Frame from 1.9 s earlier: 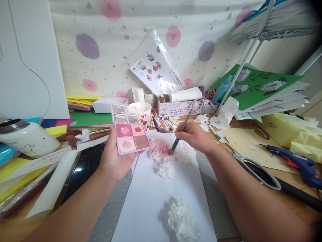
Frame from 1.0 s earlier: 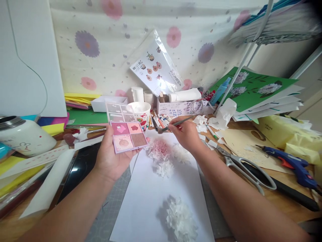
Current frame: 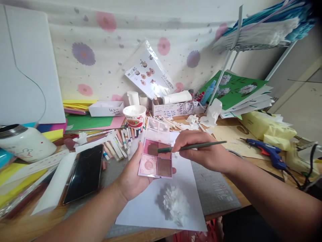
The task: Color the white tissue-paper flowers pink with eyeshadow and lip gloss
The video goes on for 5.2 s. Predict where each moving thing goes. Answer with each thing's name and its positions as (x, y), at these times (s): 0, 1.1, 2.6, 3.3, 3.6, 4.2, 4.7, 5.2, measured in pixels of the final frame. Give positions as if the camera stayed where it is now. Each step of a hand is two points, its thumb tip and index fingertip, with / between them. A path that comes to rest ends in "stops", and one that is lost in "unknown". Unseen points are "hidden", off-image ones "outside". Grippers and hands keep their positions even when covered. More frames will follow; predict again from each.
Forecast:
pink eyeshadow palette with clear lid: (157, 151) (144, 141) (143, 141) (161, 156) (161, 156) (147, 144) stops
dark green makeup brush: (187, 147) (191, 138) (192, 139) (188, 136) (191, 145) (201, 134) (202, 137) (198, 131)
left hand: (143, 141)/(164, 145) (130, 132)/(143, 127) (131, 132)/(145, 127) (149, 144)/(166, 146) (150, 144)/(169, 148) (137, 136)/(153, 134) (134, 134)/(147, 129) (135, 134)/(148, 129)
right hand: (179, 151)/(174, 154) (191, 137)/(192, 139) (191, 138)/(191, 142) (184, 139)/(183, 138) (188, 149)/(184, 153) (197, 138)/(196, 139) (200, 142)/(198, 145) (195, 134)/(193, 134)

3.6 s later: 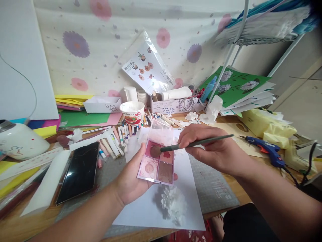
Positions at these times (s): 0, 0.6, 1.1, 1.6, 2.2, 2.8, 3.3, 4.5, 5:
pink eyeshadow palette with clear lid: (158, 155) (145, 141) (143, 141) (143, 141) (142, 140) (142, 139) (141, 139) (129, 132) (153, 149)
dark green makeup brush: (191, 144) (202, 132) (202, 135) (198, 129) (187, 129) (186, 135) (199, 138) (189, 127) (179, 137)
left hand: (147, 142)/(167, 146) (134, 134)/(150, 131) (131, 131)/(145, 126) (131, 131)/(145, 126) (130, 131)/(145, 126) (130, 130)/(145, 125) (128, 130)/(143, 125) (115, 124)/(132, 116) (141, 139)/(159, 141)
right hand: (188, 148)/(183, 152) (197, 135)/(196, 137) (200, 140)/(198, 143) (195, 131)/(192, 132) (184, 131)/(183, 132) (185, 136)/(184, 137) (196, 138)/(196, 138) (186, 127)/(189, 129) (173, 141)/(170, 142)

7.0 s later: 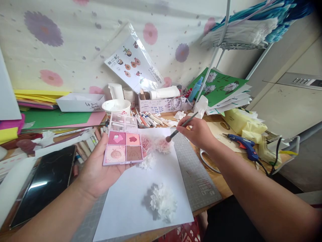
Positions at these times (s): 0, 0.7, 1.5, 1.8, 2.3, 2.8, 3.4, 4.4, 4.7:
pink eyeshadow palette with clear lid: (124, 141) (123, 141) (142, 156) (142, 157) (111, 134) (113, 136) (112, 136) (139, 156) (140, 156)
dark green makeup brush: (181, 127) (176, 127) (170, 146) (170, 150) (167, 140) (158, 148) (159, 144) (170, 141) (171, 147)
left hand: (111, 132)/(128, 125) (108, 131)/(125, 125) (129, 145)/(150, 150) (131, 146)/(150, 151) (92, 126)/(115, 120) (94, 126)/(119, 121) (93, 125)/(119, 121) (126, 143)/(149, 145) (127, 143)/(149, 145)
right hand: (177, 129)/(178, 131) (173, 128)/(173, 129) (164, 152)/(163, 154) (164, 154)/(167, 165) (162, 143)/(164, 143) (156, 151)/(157, 153) (155, 149)/(156, 151) (161, 145)/(161, 148) (165, 151)/(163, 159)

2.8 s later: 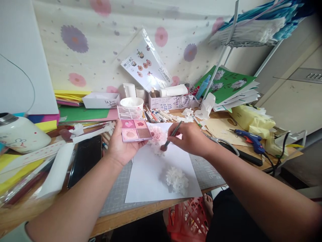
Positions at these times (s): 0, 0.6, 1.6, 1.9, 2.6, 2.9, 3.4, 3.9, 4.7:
pink eyeshadow palette with clear lid: (134, 126) (134, 125) (157, 141) (157, 141) (141, 130) stops
dark green makeup brush: (172, 136) (173, 132) (185, 127) (186, 131) (184, 130) (183, 130) (178, 134) (176, 139) (176, 137)
left hand: (121, 117)/(138, 114) (121, 116)/(138, 113) (146, 131)/(165, 132) (146, 131)/(165, 133) (131, 119)/(144, 116) stops
right hand: (171, 138)/(171, 139) (170, 137)/(170, 138) (177, 130)/(177, 132) (180, 135)/(180, 139) (179, 136)/(177, 137) (178, 136)/(177, 137) (176, 139)/(174, 140) (175, 139)/(174, 141) (172, 138)/(173, 140)

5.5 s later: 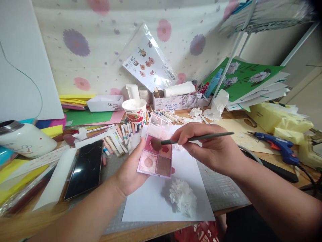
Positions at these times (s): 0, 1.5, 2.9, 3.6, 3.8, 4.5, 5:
pink eyeshadow palette with clear lid: (157, 149) (138, 133) (165, 158) (151, 141) (150, 140) (152, 141) (168, 163)
dark green makeup brush: (191, 139) (182, 141) (205, 162) (220, 187) (220, 172) (209, 166) (206, 150)
left hand: (146, 137)/(164, 141) (127, 124)/(144, 119) (153, 143)/(173, 152) (135, 130)/(157, 127) (133, 129)/(157, 127) (137, 129)/(158, 128) (158, 145)/(180, 154)
right hand: (184, 142)/(183, 150) (176, 144)/(177, 145) (195, 164)/(197, 177) (209, 197)/(211, 191) (202, 187)/(205, 181) (197, 173)/(201, 171) (194, 156)/(196, 154)

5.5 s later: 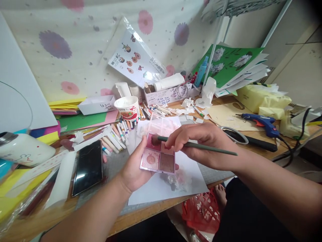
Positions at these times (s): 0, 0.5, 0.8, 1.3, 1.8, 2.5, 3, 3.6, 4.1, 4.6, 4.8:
pink eyeshadow palette with clear lid: (159, 147) (156, 142) (149, 136) (149, 135) (148, 135) (146, 133) stops
dark green makeup brush: (191, 145) (216, 123) (201, 150) (189, 157) (212, 151) (188, 169) (189, 137) (200, 137) (208, 145) (225, 202) (234, 225)
left hand: (147, 135)/(161, 139) (140, 130)/(163, 132) (132, 127)/(155, 124) (133, 126)/(154, 123) (131, 125)/(153, 121) (127, 125)/(152, 122) (127, 124)/(152, 121) (130, 123)/(149, 120) stops
right hand: (183, 151)/(181, 158) (204, 135)/(205, 133) (194, 160)/(195, 162) (184, 164)/(186, 164) (194, 170)/(196, 172) (180, 179)/(184, 175) (174, 151)/(179, 150) (185, 145)/(191, 143) (196, 157)/(199, 154) (206, 211)/(204, 204) (208, 224)/(204, 220)

